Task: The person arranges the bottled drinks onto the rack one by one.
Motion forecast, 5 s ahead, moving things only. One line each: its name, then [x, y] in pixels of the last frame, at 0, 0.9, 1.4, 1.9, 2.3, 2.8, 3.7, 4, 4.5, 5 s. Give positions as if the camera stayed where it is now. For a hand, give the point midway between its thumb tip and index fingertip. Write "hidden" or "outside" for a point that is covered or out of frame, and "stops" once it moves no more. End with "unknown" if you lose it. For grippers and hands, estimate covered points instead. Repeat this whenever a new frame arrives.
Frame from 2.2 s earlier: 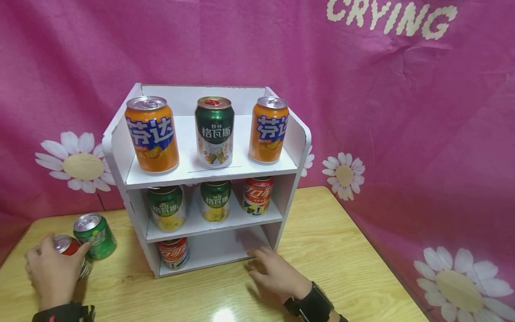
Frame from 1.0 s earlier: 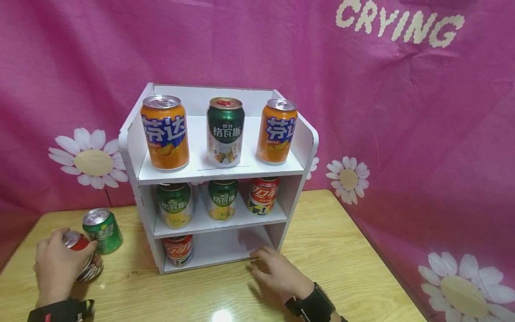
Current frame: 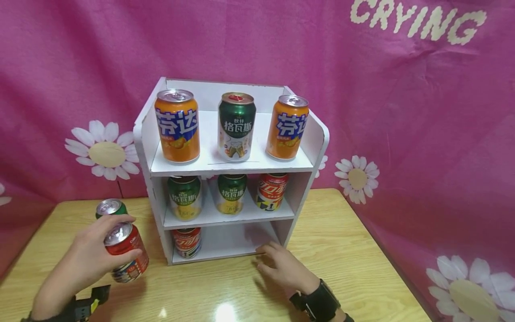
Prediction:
red Coca-Cola can: [126, 253] [204, 279] [228, 271] [231, 260] [230, 251] [229, 245] [228, 240] stops
left hand: [148, 232] [224, 268] [246, 258] [247, 247] [245, 238] [242, 233] [236, 231] stops

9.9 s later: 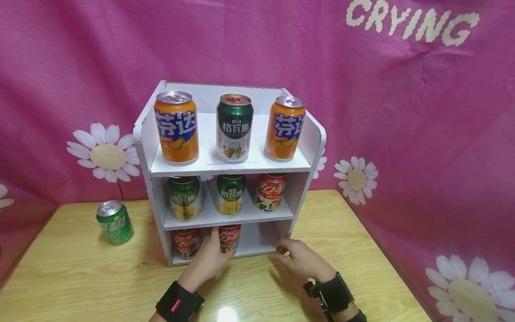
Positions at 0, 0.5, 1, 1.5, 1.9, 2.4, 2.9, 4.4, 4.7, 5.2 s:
green Sprite can: [115, 223] [115, 223] [115, 223] [115, 223] [117, 220] [119, 221] [122, 223] [128, 231] [128, 222] [130, 223]
left hand: [231, 230] [206, 268] [149, 243] [124, 216] [124, 206] [127, 209] [130, 211] [139, 215] [140, 207] [145, 204]

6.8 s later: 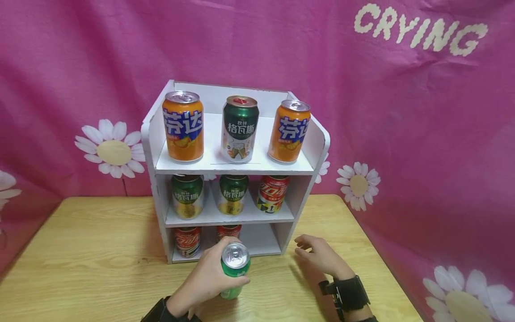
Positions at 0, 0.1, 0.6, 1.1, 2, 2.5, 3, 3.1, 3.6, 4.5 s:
green Sprite can: [234, 270] [240, 270] [263, 258] [265, 245] [267, 235] stops
left hand: [250, 255] [257, 256] [276, 244] [276, 232] [273, 221] [272, 223] [269, 225] [270, 224] [267, 227] [267, 228]
right hand: [296, 242] [298, 240] [306, 236] [307, 236] [311, 234] stops

